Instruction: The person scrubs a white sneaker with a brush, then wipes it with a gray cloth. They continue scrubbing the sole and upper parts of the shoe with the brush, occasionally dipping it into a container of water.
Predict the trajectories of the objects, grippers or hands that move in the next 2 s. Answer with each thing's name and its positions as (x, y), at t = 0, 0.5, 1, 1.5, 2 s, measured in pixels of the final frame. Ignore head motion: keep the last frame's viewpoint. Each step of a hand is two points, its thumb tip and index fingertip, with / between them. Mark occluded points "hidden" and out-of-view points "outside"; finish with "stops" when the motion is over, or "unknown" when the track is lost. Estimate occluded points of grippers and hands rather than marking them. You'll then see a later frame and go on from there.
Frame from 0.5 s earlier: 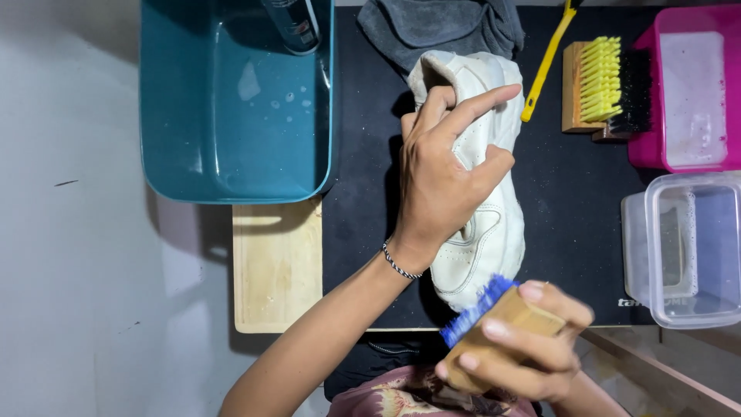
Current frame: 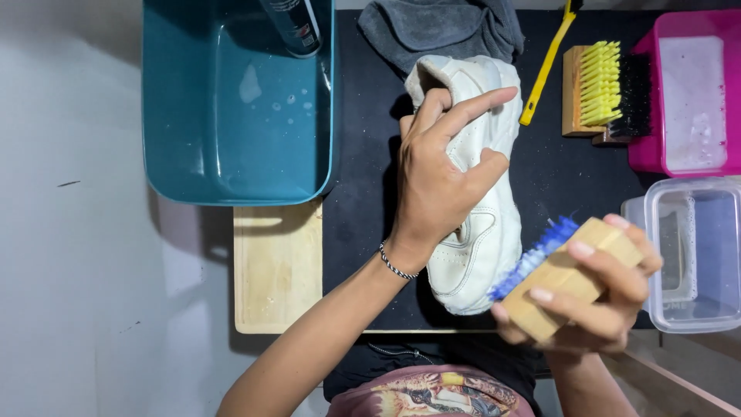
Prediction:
wooden brush with blue bristles: (563, 276) (534, 307) (501, 332) (544, 296) (518, 326)
right hand: (486, 328)/(531, 308) (470, 336)/(522, 329) (455, 362)/(505, 359) (474, 334)/(527, 335) (448, 337)/(487, 357)

